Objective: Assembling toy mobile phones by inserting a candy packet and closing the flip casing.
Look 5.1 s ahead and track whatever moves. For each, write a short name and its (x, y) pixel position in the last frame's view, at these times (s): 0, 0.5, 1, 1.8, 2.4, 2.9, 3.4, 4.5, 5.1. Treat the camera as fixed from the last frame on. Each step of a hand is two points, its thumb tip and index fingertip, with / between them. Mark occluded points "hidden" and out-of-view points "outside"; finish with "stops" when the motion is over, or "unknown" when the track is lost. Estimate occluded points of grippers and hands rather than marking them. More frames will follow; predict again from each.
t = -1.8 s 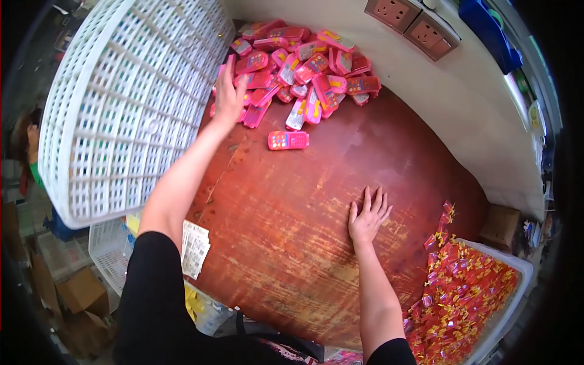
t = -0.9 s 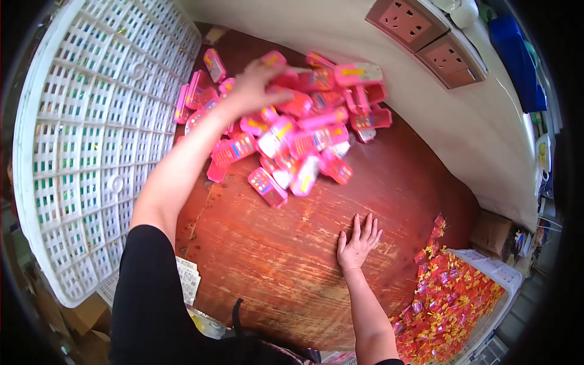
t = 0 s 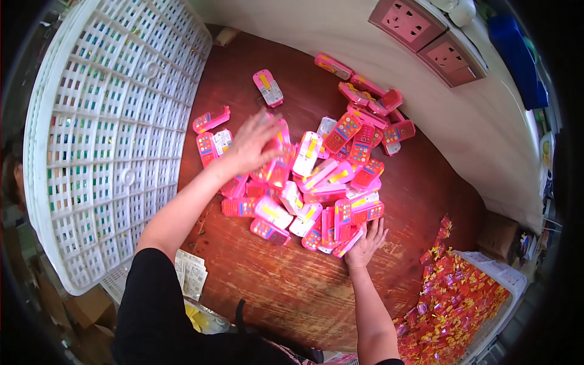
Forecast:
pile of pink toy phones: (315, 178) (333, 182) (338, 185) (314, 201) (312, 216) (306, 236) (335, 265) (331, 273) (324, 271)
left hand: (282, 152)/(283, 122) (341, 82)/(339, 67) (384, 127)/(380, 115) (261, 98)/(256, 72) (315, 193)/(330, 170) (257, 160)/(255, 134) (326, 253)/(336, 229) (330, 203)/(327, 168) (242, 82)/(233, 68)
right hand: (352, 231)/(365, 218) (356, 231)/(377, 220) (365, 231)/(383, 223) (425, 181)/(435, 167) (378, 141)/(383, 122) (373, 255)/(381, 238) (396, 184)/(408, 168) (382, 229)/(396, 212) (358, 151)/(370, 131)

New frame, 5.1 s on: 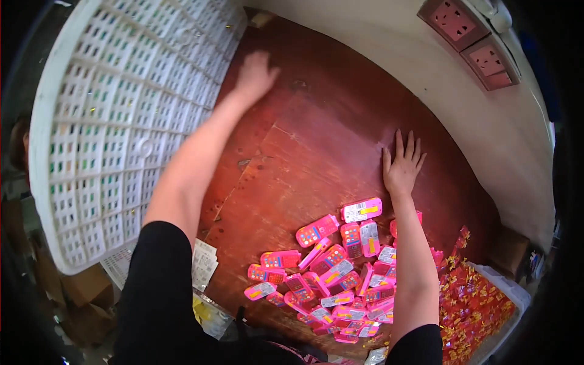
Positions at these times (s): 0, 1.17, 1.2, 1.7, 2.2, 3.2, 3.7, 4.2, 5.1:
wrapped snack packet: (261, 19) (286, 96) (286, 112) (26, 179) hidden hidden hidden hidden hidden
pink toy flip phone: hidden hidden hidden hidden hidden (345, 339) (345, 339) (345, 339) (353, 329)
left hand: (275, 68)/(267, 54) (264, 100)/(275, 94) (260, 116)/(272, 109) (42, 208)/(23, 182) (239, 287)/(231, 266) (291, 301)/(281, 280) (289, 305)/(282, 280) (285, 294)/(286, 274) (351, 325)/(355, 325)
right hand: (387, 150)/(400, 131) (386, 145)/(399, 128) (386, 144)/(399, 126) (410, 195)/(429, 173) (363, 342)/(375, 337) (288, 310)/(286, 305) (296, 301)/(294, 296) (295, 301)/(294, 295) (322, 355)/(326, 348)

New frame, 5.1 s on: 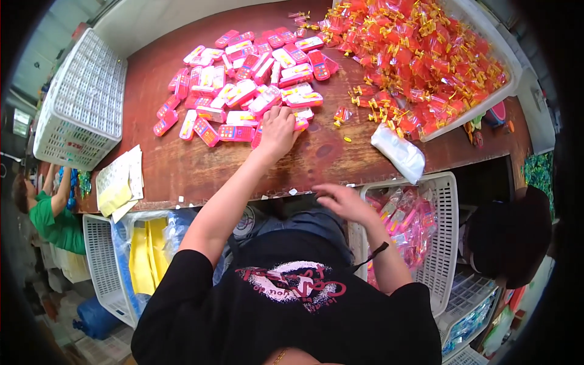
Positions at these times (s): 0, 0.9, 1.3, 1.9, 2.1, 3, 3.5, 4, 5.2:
pink toy flip phone: (297, 125) (305, 183) (270, 162) (288, 164) (290, 162) (290, 162) (293, 164) (278, 162) (264, 163)
pink toy flip phone: (302, 114) (302, 114) (302, 114) (302, 114) (302, 114) (302, 114) (302, 114) (296, 114) (269, 140)
red and yellow candy packet: (342, 116) (342, 116) (342, 116) (335, 122) (320, 134) (303, 148) hidden hidden hidden
left hand: (297, 130)/(292, 120) (293, 165)/(310, 167) (254, 148)/(269, 146) (278, 149)/(297, 156) (280, 147)/(301, 155) (291, 152)/(297, 145) (293, 154)/(303, 151) (284, 160)/(278, 144) (260, 130)/(274, 123)
right hand: (320, 201)/(316, 188) (319, 165)/(313, 156) (341, 151)/(337, 147) (344, 128)/(346, 120) (331, 142)/(327, 133) (325, 162)/(311, 145) (307, 167)/(316, 137) (307, 120)/(304, 107) (331, 136)/(331, 126)

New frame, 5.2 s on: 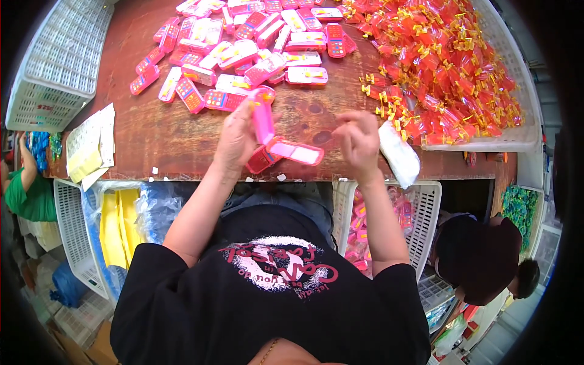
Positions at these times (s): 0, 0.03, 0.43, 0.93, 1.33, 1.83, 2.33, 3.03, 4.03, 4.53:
pink toy flip phone: (263, 117) (260, 115) (282, 129) (284, 136) (287, 141) (292, 137) (299, 138) (314, 139) stops
pink toy flip phone: (258, 107) (258, 107) (258, 107) (258, 107) (258, 107) (258, 107) (258, 107) (262, 100) (286, 140) (274, 129)
red and yellow candy packet: (375, 92) (375, 92) (363, 82) (315, 117) (308, 120) (293, 128) hidden hidden hidden hidden
red and yellow candy packet: hidden hidden hidden hidden hidden hidden hidden (373, 95) (319, 119) (333, 135)
left hand: (255, 105)/(271, 98) (246, 101)/(265, 95) (266, 105)/(299, 114) (275, 112)/(299, 128) (280, 116)/(300, 124) (286, 117)/(301, 117) (291, 118)/(309, 120) (266, 111)/(255, 90) (285, 121)/(304, 121) (260, 111)/(285, 118)
right hand: (335, 127)/(337, 115) (345, 118)/(347, 110) (367, 90)/(369, 85) (330, 125)/(327, 114) (330, 130)/(322, 115) (312, 152)/(303, 134) (304, 159)/(326, 124) (366, 98)/(369, 91) (319, 124)/(320, 108) (330, 143)/(331, 125)

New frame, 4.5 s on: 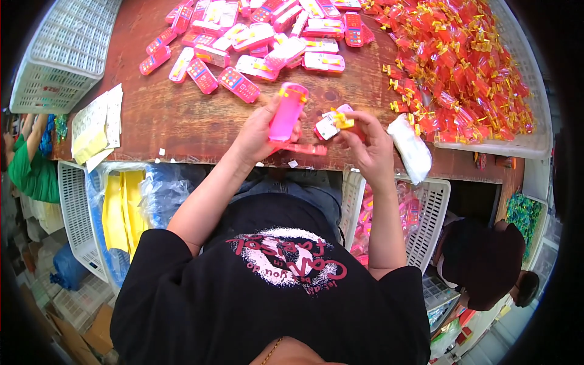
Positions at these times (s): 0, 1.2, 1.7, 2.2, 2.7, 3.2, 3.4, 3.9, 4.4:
pink toy flip phone: (287, 113) (309, 130) (313, 128) (286, 99) (286, 113) stops
pink toy flip phone: (239, 85) (239, 85) (239, 85) (239, 85) (249, 88) (301, 114) (304, 121) (297, 130) (300, 123)
red and yellow candy packet: (349, 123) (322, 116) (314, 114) hidden hidden hidden hidden hidden hidden
red and yellow candy packet: hidden hidden hidden (402, 99) (354, 91) (323, 91) (325, 99) (332, 107) (319, 107)
left hand: (274, 94)/(299, 103) (299, 105)/(321, 107) (294, 99)/(321, 105) (290, 99)/(287, 85) (252, 92)/(233, 67) (297, 99)/(311, 84) (292, 90)/(312, 81) (292, 96)/(315, 97) (306, 105)/(311, 90)
right hand: (345, 131)/(347, 113) (328, 134)/(330, 109) (313, 159)/(334, 119) (402, 104)/(399, 92) (355, 97)/(358, 89) (326, 102)/(330, 87) (328, 109)/(334, 93) (347, 117)/(347, 102) (333, 131)/(325, 107)

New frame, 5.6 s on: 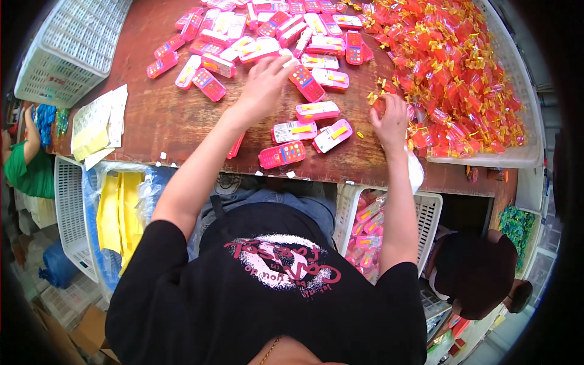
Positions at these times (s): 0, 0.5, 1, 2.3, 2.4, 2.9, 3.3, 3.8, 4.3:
pink toy flip phone: (306, 82) (319, 107) (300, 132) (301, 127) (303, 128) (292, 134) (294, 133) (305, 135) (289, 103)
red and yellow candy packet: (377, 101) (367, 105) (347, 124) (320, 123) (320, 123) (301, 120) (296, 122) hidden hidden
left hand: (282, 83)/(291, 62) (312, 116)/(315, 84) (305, 128)/(310, 109) (302, 131)/(306, 113) (307, 138)/(304, 108) (285, 111)/(302, 110) (298, 116)/(312, 116) (295, 105)/(321, 109) (295, 107)/(290, 91)
right hand: (376, 108)/(384, 96) (364, 113)/(360, 99) (343, 133)/(339, 118) (326, 131)/(325, 117) (326, 132)/(325, 117) (316, 143)/(311, 119) (295, 177)/(310, 143) (302, 154)/(344, 116) (402, 109)/(400, 94)

